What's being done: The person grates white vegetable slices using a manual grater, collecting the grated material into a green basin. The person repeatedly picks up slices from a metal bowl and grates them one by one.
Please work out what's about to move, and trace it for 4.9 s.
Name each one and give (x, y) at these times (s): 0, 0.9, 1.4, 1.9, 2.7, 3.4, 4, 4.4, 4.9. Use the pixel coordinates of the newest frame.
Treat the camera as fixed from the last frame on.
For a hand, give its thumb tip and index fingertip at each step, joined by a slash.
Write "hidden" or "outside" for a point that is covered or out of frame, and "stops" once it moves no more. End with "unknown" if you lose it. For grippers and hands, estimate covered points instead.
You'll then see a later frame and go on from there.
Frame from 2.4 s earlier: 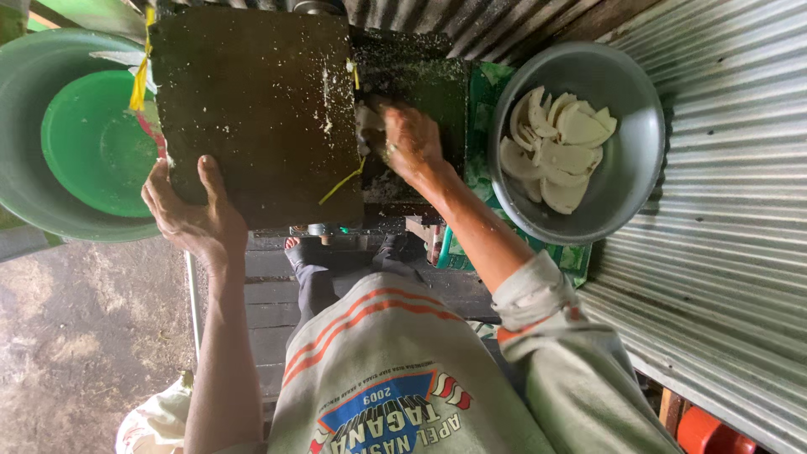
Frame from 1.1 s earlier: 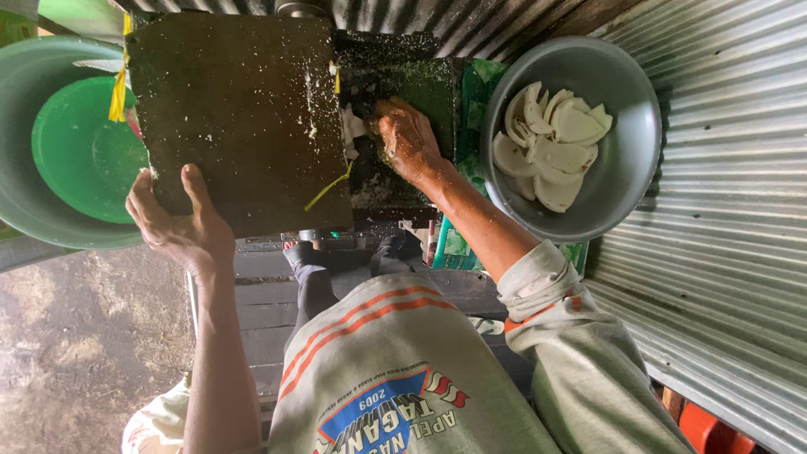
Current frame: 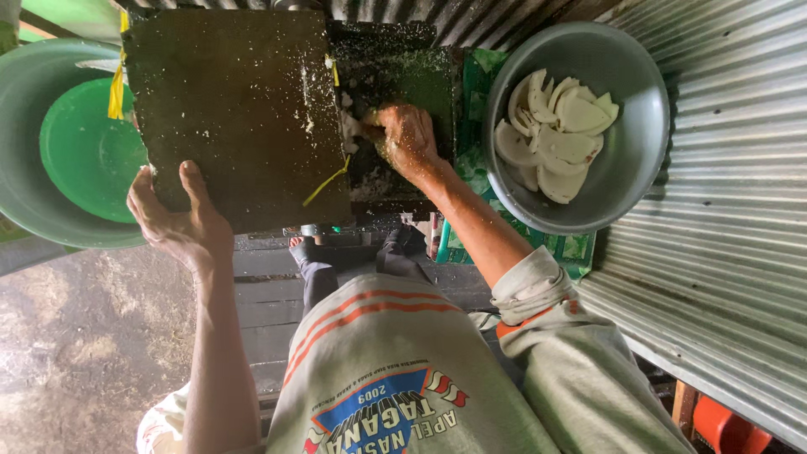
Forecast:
large white coconut slice: (569, 148) (569, 148) (569, 148) (570, 159) (524, 140) (392, 141) (376, 145) (372, 147) (381, 143)
small white coconut piece: (352, 127) (350, 129) (356, 134) (362, 140) (362, 140) hidden hidden hidden hidden
right hand: (380, 128)/(373, 121) (382, 117)/(383, 127) (388, 133)/(391, 139) (585, 187)/(575, 165) (590, 123)/(574, 105) (398, 148)/(398, 109) (382, 154)/(382, 118) (380, 155)/(380, 128) (382, 148)/(376, 116)

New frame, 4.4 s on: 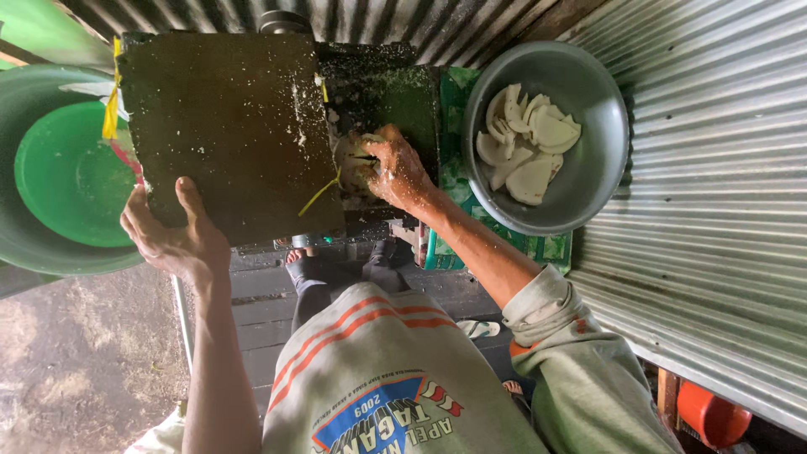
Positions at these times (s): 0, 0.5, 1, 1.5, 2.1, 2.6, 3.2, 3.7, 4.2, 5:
large white coconut slice: (357, 161) (366, 158) (351, 125) (351, 136) (352, 148) (347, 139) (355, 146) (352, 144) (351, 141) (350, 136)
right hand: (366, 168)/(364, 143) (368, 162)/(360, 132) (370, 129)/(372, 114) (368, 138)/(366, 129) (363, 151)/(354, 133) (355, 149)/(346, 129) (392, 163)/(378, 159) (383, 168)/(383, 166) (380, 158)/(375, 153) (373, 156)/(365, 151)

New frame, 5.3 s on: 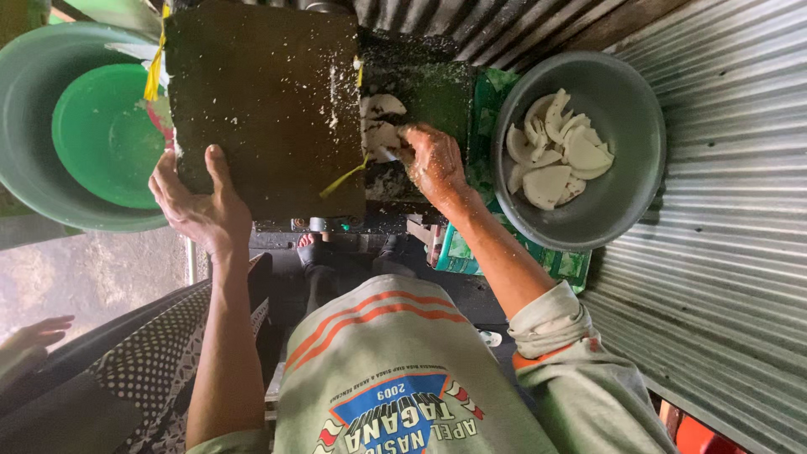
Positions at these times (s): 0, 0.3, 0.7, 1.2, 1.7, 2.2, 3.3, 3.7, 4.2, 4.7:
right hand: (407, 148)/(406, 137) (413, 150)/(405, 149) (410, 143)/(412, 145) (407, 152)/(412, 156) (402, 151)/(405, 118) (418, 133)/(399, 115) (399, 151)/(391, 136) (390, 142)/(386, 128) (393, 128)/(378, 131) (391, 140)/(395, 132)

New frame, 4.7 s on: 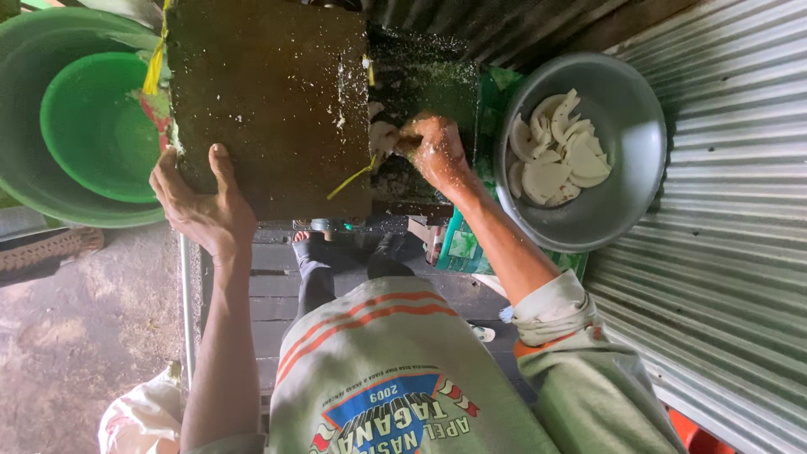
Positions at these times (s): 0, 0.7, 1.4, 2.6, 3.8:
large white coconut slice: (383, 135) (381, 144) (388, 119) (383, 131) (383, 128)
right hand: (396, 143)/(401, 135) (399, 168)/(398, 135) (397, 126)/(397, 99) (386, 138)/(384, 129) (388, 131)/(377, 123)

